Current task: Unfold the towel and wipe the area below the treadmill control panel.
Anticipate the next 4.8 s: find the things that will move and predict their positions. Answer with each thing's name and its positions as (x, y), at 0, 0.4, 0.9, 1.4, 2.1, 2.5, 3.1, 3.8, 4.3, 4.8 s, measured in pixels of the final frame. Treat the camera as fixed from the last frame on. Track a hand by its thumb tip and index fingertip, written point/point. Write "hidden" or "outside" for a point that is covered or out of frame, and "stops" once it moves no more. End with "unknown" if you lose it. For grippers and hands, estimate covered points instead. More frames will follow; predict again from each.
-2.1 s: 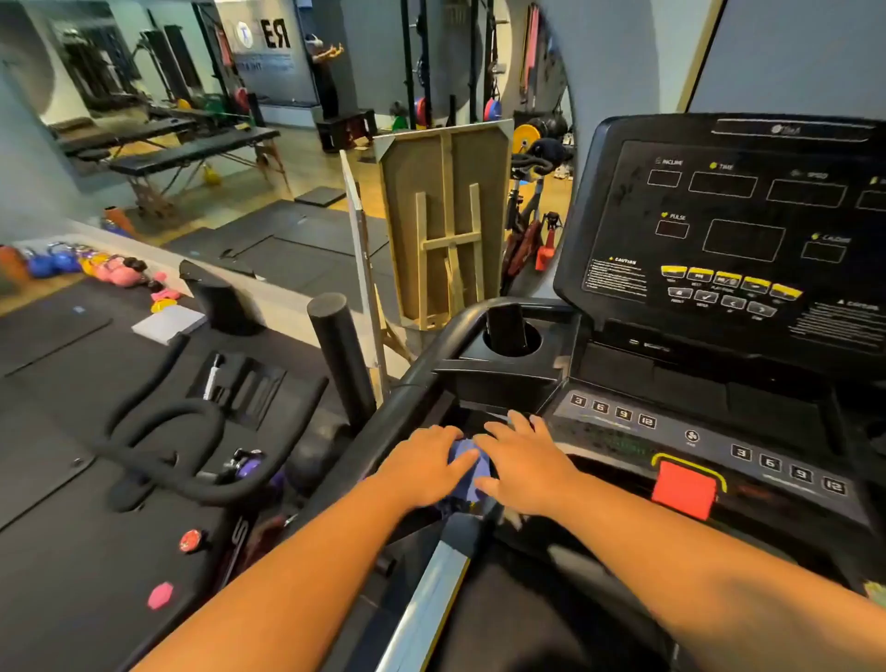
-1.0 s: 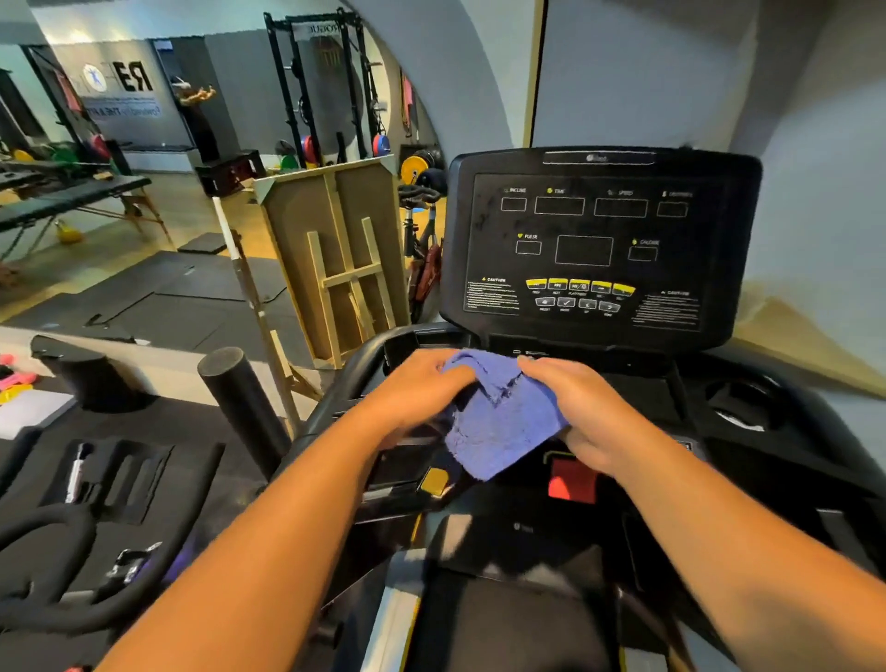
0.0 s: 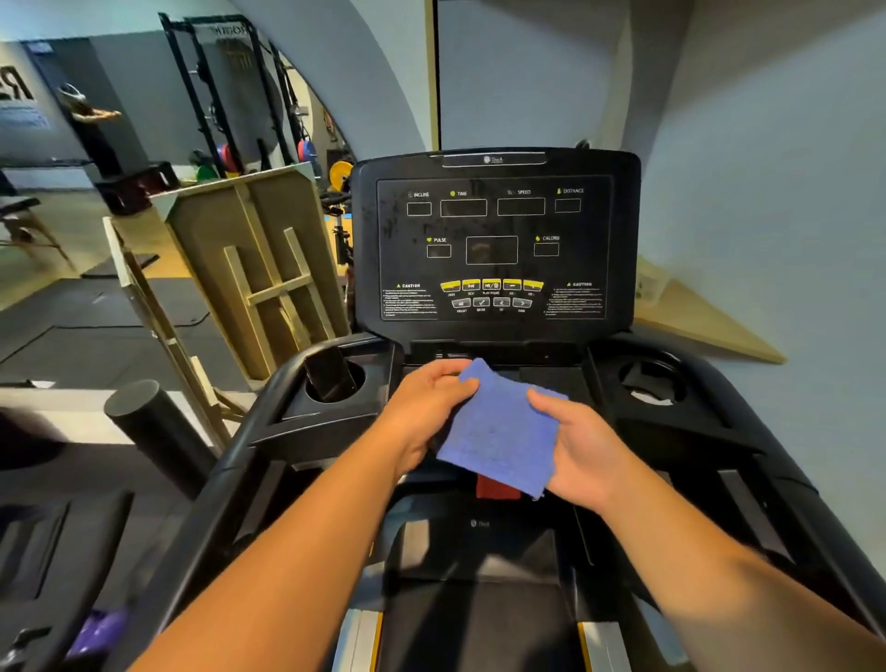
blue towel: (501, 430) (494, 418) (490, 413) (487, 421) (439, 434) (448, 441) (415, 451) (456, 448) (456, 442) (491, 430)
left hand: (475, 379)/(481, 369) (439, 344)/(457, 351) (405, 383)/(421, 385) (323, 469)/(339, 473) (318, 483)/(340, 496) (316, 483)/(336, 500) (317, 483)/(333, 498) (319, 484)/(333, 503) (316, 486)/(321, 518) (315, 485)/(317, 516)
right hand: (523, 388)/(489, 386) (545, 359)/(484, 375) (520, 371)/(493, 374) (450, 428)/(463, 401) (395, 459)/(418, 406) (410, 466)/(430, 418) (381, 487)/(388, 427) (433, 489)/(437, 437) (424, 470)/(435, 420) (448, 445)/(472, 402)

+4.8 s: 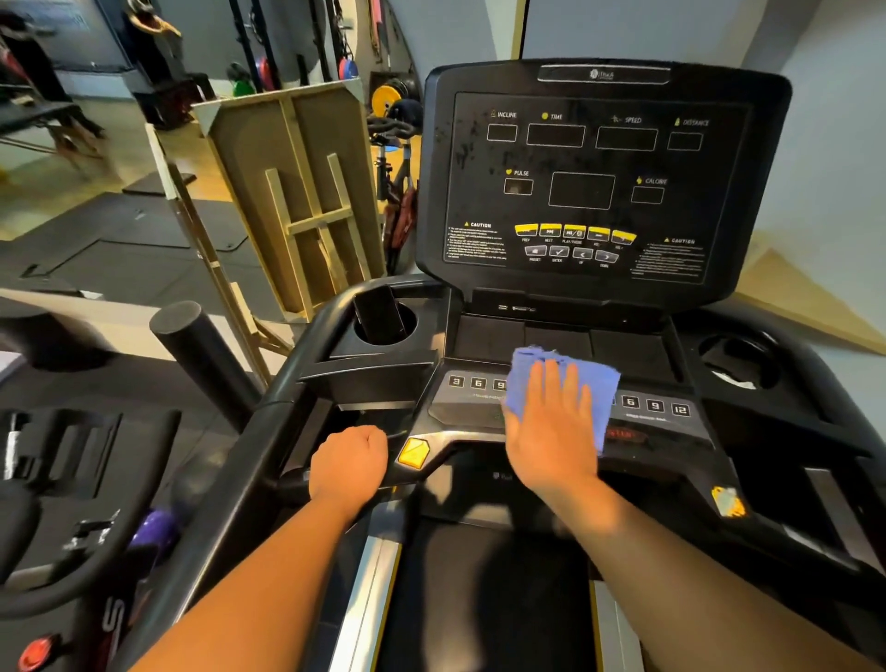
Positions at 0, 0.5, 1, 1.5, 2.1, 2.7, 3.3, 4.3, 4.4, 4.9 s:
blue towel: (561, 396) (542, 401) (576, 411) (580, 419) (665, 441) (673, 427) (635, 421) (638, 435) (684, 439) (604, 417)
right hand: (510, 406)/(541, 363) (497, 422)/(516, 370) (530, 429)/(548, 381) (543, 446)/(551, 396) (631, 471)/(640, 421) (614, 426)/(653, 385) (597, 448)/(610, 395) (610, 474)/(615, 419) (642, 464)/(660, 417) (577, 448)/(581, 399)

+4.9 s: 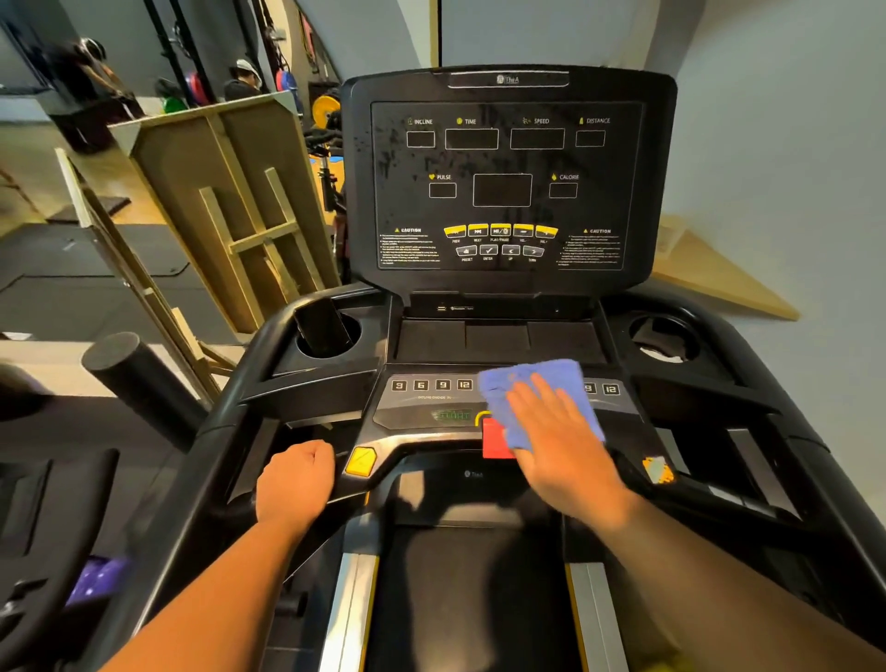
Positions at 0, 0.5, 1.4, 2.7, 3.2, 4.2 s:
blue towel: (540, 403) (408, 399) (591, 403) (477, 392) (541, 402) (483, 400)
right hand: (518, 436)/(519, 388) (372, 445)/(384, 386) (531, 406)/(576, 374) (429, 417)/(453, 365) (515, 443)/(513, 390) (471, 447)/(453, 395)

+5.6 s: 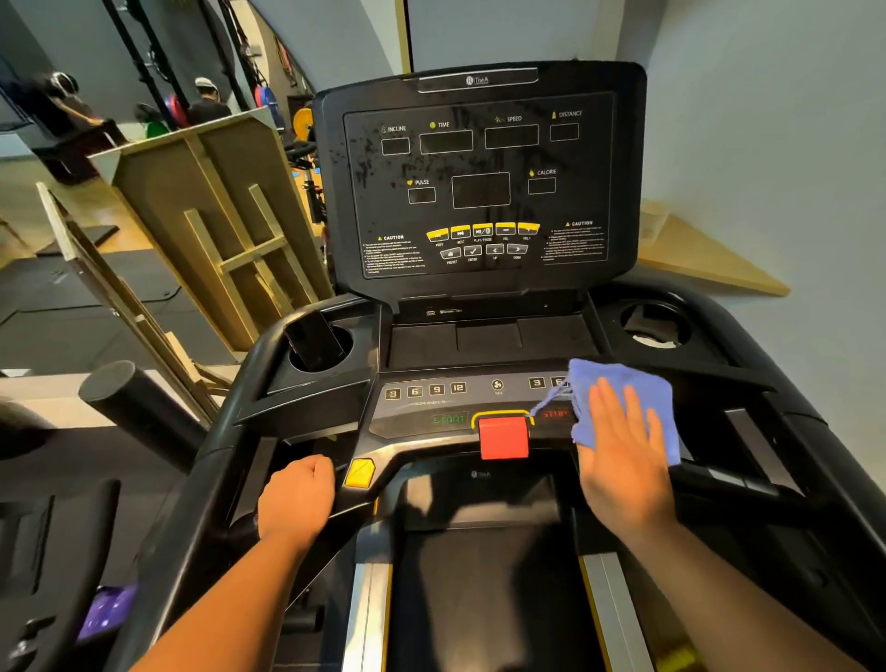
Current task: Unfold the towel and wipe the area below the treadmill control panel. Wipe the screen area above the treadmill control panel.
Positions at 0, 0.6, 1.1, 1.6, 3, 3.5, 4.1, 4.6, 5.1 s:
blue towel: (623, 410) (414, 415) (492, 398) (442, 395) (585, 285) (448, 91) (387, 116) (414, 135) (453, 132)
left hand: (312, 461)/(320, 492) (313, 461)/(322, 490) (313, 460)/(320, 493) (312, 461)/(319, 493) (344, 341)/(354, 347) (361, 343)/(366, 354) (354, 347)/(355, 356) (350, 346)/(345, 363) (353, 350)/(344, 372)
right hand: (588, 444)/(597, 403) (403, 463)/(388, 408) (452, 426)/(466, 372) (404, 428)/(412, 373) (643, 231)/(583, 236) (414, 93)/(436, 76) (360, 161)/(353, 108) (390, 175)/(382, 128) (435, 175)/(423, 131)

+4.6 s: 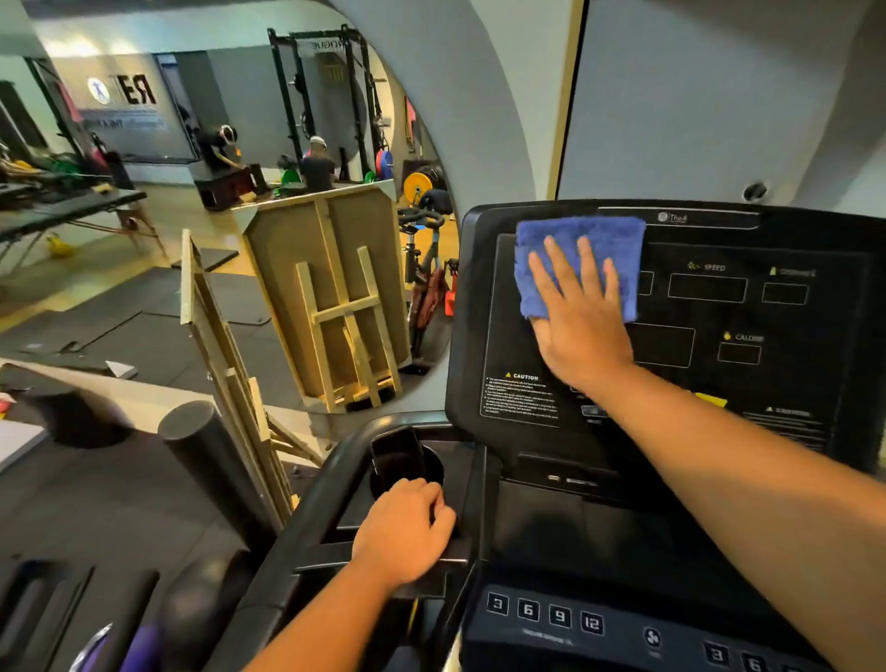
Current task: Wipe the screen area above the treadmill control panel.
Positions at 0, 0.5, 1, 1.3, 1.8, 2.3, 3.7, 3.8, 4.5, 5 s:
blue towel: (579, 269) (631, 273) (687, 294) (567, 252) (630, 265) (675, 331) (708, 449) (689, 445) (710, 454) (723, 411)
left hand: (447, 500)/(437, 522) (449, 505)/(432, 530) (447, 505)/(430, 534) (449, 502)/(435, 523) (446, 505)/(429, 535) (448, 506)/(434, 539) (446, 509)/(437, 541) stops
right hand: (538, 308)/(540, 254) (597, 318)/(589, 264) (646, 341)/(643, 280) (538, 306)/(528, 249) (584, 318)/(590, 256) (627, 377)/(628, 318) (702, 501)/(666, 453) (676, 498)/(640, 453) (715, 510)/(678, 455) (698, 465)/(678, 407)

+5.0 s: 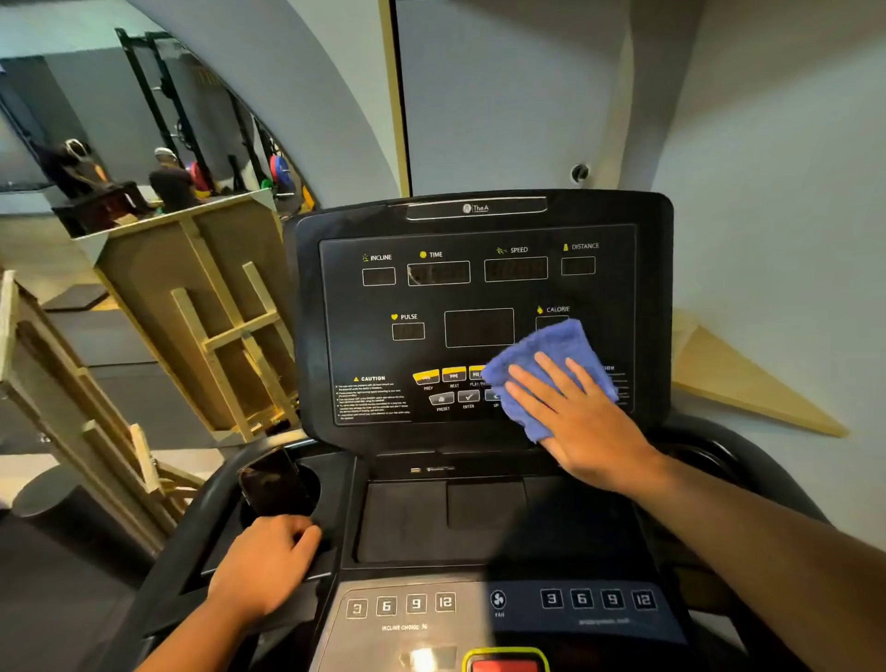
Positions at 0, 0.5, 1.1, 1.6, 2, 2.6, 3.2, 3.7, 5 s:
blue towel: (550, 377) (568, 346) (591, 304) (555, 294) (516, 240) (509, 220) (626, 295) (438, 401) (592, 400)
left hand: (313, 526)/(302, 565) (319, 523)/(319, 553) (320, 519)/(318, 546) (318, 518)/(316, 548) (315, 521)/(302, 550) (320, 516)/(317, 544) (319, 517)/(315, 549) (316, 524)/(311, 556) (312, 523)/(301, 562)
right hand: (537, 430)/(514, 380) (549, 394)/(530, 342) (569, 347)/(557, 293) (538, 344)/(517, 295) (475, 280)/(476, 227) (453, 245)/(467, 194) (578, 325)/(588, 276) (432, 454)/(407, 412) (596, 447)/(556, 408)

